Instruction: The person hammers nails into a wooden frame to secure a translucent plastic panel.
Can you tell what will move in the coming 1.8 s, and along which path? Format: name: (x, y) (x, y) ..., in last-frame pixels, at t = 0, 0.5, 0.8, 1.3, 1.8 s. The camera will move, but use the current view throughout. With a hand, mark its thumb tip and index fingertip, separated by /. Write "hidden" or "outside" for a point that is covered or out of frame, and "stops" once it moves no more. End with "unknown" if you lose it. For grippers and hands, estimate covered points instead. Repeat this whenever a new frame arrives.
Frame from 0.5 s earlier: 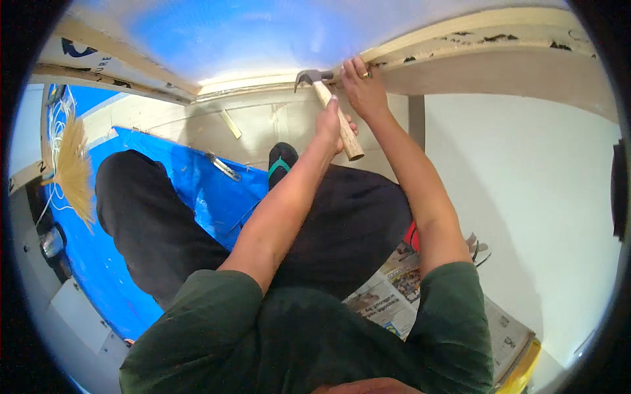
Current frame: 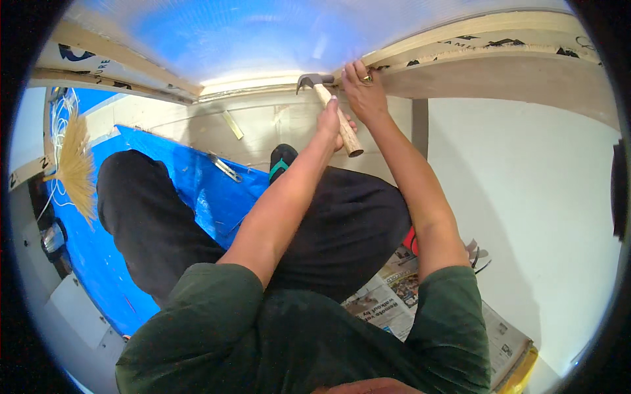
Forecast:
claw hammer with wooden handle: (330, 107) (331, 108) (329, 109) (294, 149) (351, 165)
left hand: (334, 97)/(342, 109) (331, 95)/(339, 107) (328, 97)/(337, 109) (296, 160)/(291, 158) (301, 191)/(303, 179)
right hand: (350, 87)/(348, 72) (348, 89)/(346, 76) (347, 89)/(345, 76) (354, 133)/(355, 132) (337, 160)/(335, 161)

